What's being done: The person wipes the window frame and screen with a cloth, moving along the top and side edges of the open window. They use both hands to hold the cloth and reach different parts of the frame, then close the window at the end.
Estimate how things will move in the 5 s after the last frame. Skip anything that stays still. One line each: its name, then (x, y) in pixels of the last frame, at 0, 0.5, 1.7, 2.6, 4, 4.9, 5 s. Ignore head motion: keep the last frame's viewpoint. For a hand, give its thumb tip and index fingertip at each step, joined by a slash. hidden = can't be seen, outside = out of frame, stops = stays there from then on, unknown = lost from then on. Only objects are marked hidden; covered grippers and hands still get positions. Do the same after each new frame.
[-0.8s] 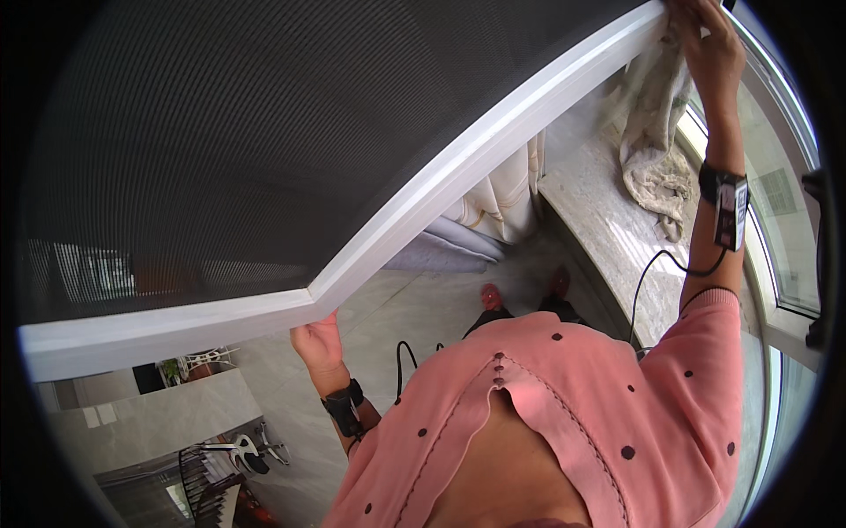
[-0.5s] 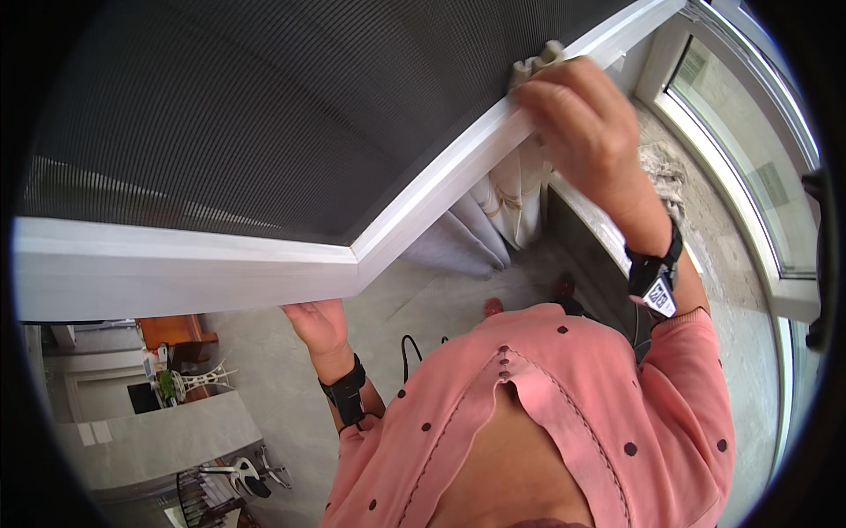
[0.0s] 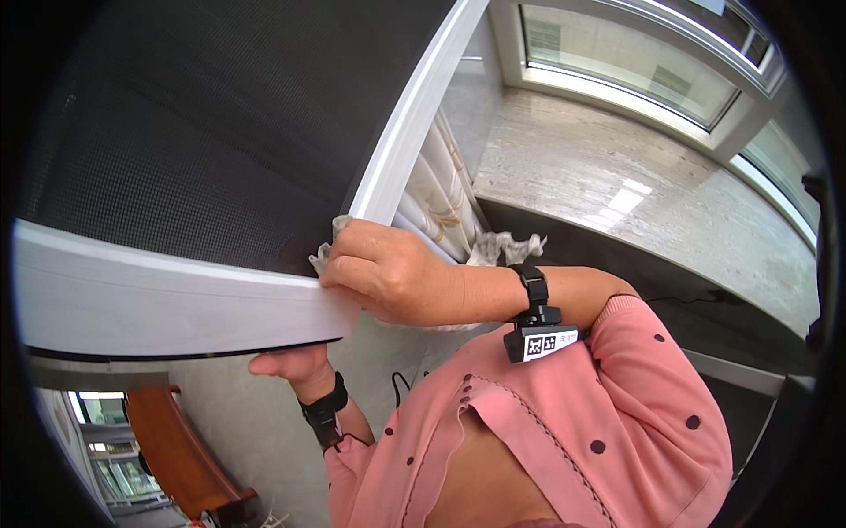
dirty off-white cloth: (492, 251) (484, 283) (486, 102) (485, 187) (688, 265) (739, 141) (740, 143)
white-framed mesh screen window: (211, 145) (229, 67) (267, 125) (271, 168) outside hidden hidden
left hand: (246, 367)/(248, 281) (329, 382)/(339, 296) (341, 350)/(315, 325) (323, 349)/(322, 298) (712, 111)/(714, 87) unknown
right hand: (352, 286)/(340, 276) (444, 141)/(453, 134) outside (434, 156)/(436, 153) (745, 186)/(752, 192) (744, 94)/(748, 96) (740, 93)/(744, 96)

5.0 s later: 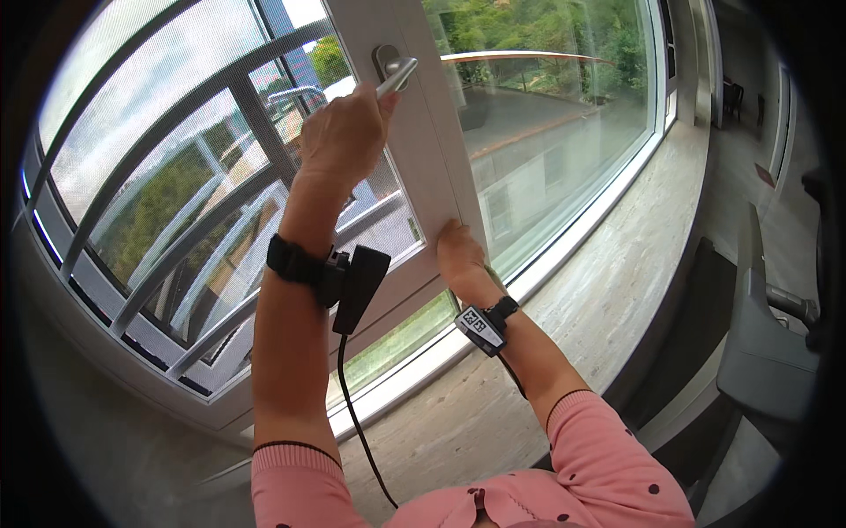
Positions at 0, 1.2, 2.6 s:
dirty off-white cloth: (486, 275) outside hidden
white-framed mesh screen window: (231, 172) (220, 401) (220, 401)
left hand: (396, 88)/(368, 112) (479, 516)/(469, 472) unknown
right hand: (446, 236)/(451, 231) (473, 511)/(490, 504) unknown

